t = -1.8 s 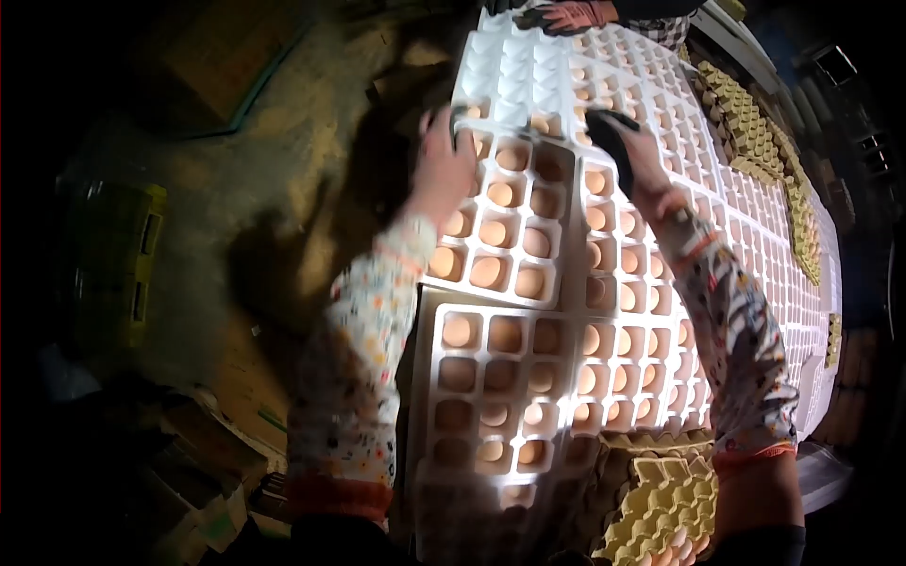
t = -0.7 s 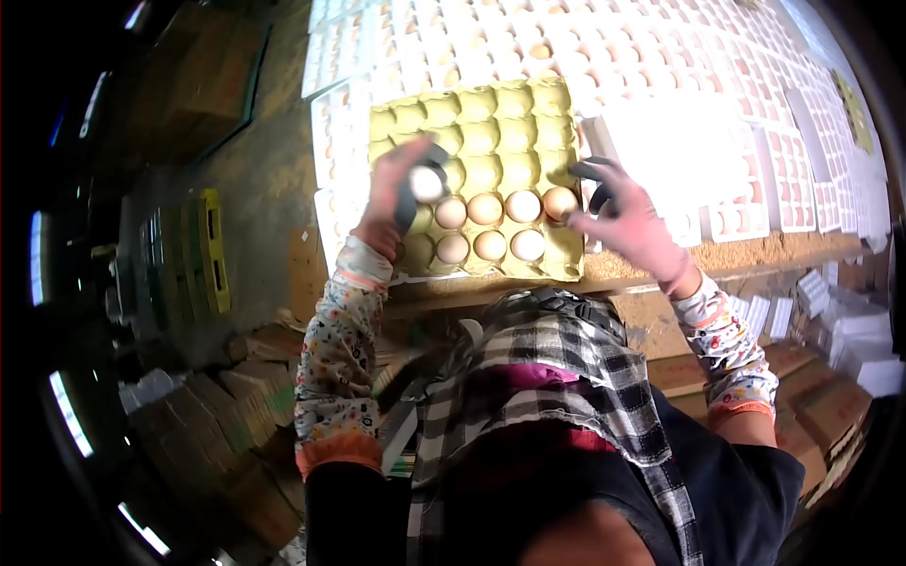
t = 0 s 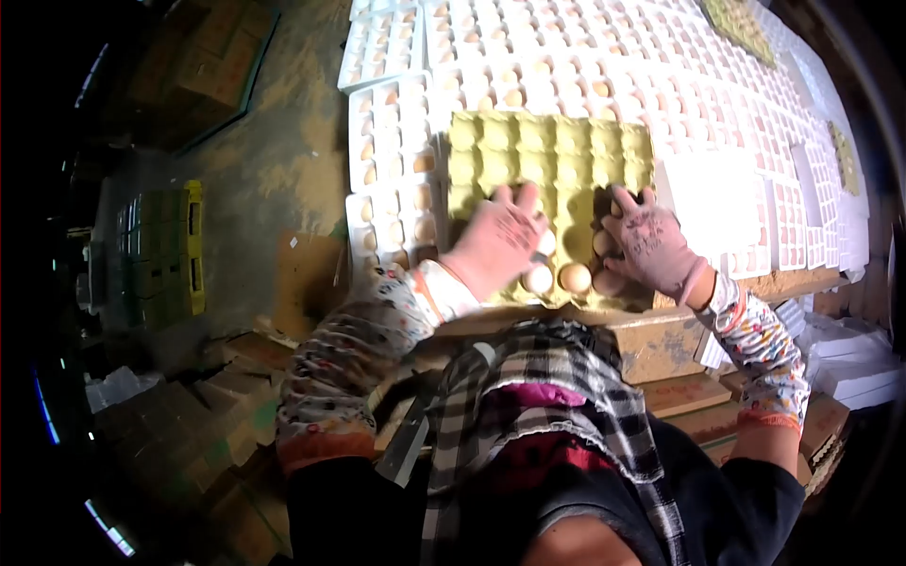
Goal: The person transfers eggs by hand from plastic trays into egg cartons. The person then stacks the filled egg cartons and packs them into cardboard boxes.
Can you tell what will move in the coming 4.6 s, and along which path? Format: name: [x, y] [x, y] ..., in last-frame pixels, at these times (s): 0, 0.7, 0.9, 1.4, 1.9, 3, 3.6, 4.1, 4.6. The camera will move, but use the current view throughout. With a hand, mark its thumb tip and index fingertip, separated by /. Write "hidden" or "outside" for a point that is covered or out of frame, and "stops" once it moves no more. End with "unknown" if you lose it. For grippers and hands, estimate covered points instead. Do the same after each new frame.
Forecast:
yellow-green pulp egg tray: [552, 205] [552, 205] [552, 205] [552, 205] [562, 211] [623, 183] [556, 200] [460, 85] [460, 85]
handful of eggs: [517, 226] [564, 216] [725, 247] [686, 188] hidden hidden hidden hidden hidden
handful of eggs: [612, 233] [677, 262] [755, 252] [725, 192] hidden hidden hidden hidden hidden
handful of eggs: hidden hidden hidden hidden hidden hidden hidden [629, 290] [638, 240]
left hand: [534, 198]/[541, 189] [579, 233]/[569, 204] [717, 265]/[728, 230] [695, 162]/[692, 139] [559, 315]/[553, 270] [740, 207]/[735, 184] [653, 240]/[648, 191] [615, 258]/[616, 213] [602, 257]/[590, 233]
right hand: [611, 261]/[615, 230] [682, 294]/[674, 251] [762, 256]/[743, 251] [725, 197]/[709, 174] [678, 247]/[665, 211] [765, 213]/[770, 198] [764, 230]/[765, 201] [635, 306]/[630, 266] [647, 249]/[636, 224]

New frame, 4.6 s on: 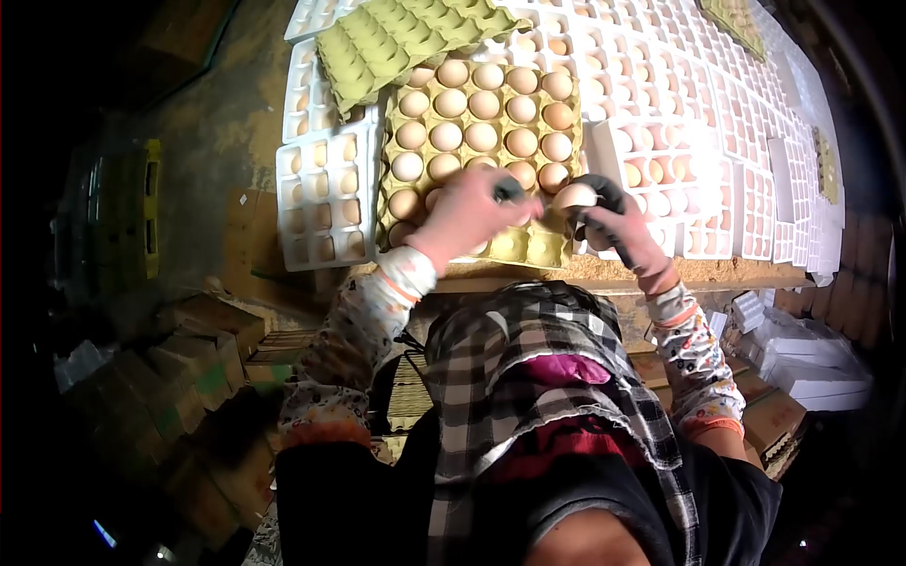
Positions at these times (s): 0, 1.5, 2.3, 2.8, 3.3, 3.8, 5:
yellow-green pulp egg tray: [403, 40] [403, 40] [403, 40] [403, 40] [403, 40] [403, 40] [782, 89]
white foam egg tray: [658, 170] [658, 170] [658, 170] [658, 170] [666, 168] [643, 176] [622, 168]
handful of eggs: [575, 201] [697, 213] hidden hidden hidden hidden hidden
light brown egg: [558, 85] [558, 85] [563, 81] [691, 143] [773, 113] hidden hidden
left hand: [526, 215]/[515, 188] [571, 156]/[554, 122] [562, 91]/[564, 67] [687, 168]/[690, 115] [731, 189]/[727, 147] [709, 175]/[705, 149] [792, 184]/[801, 176]
right hand: [583, 211]/[575, 183] [705, 196]/[674, 176] [541, 237]/[560, 195] [714, 156]/[692, 126] [774, 110]/[773, 109] [756, 48]/[748, 47] [829, 227]/[826, 224]

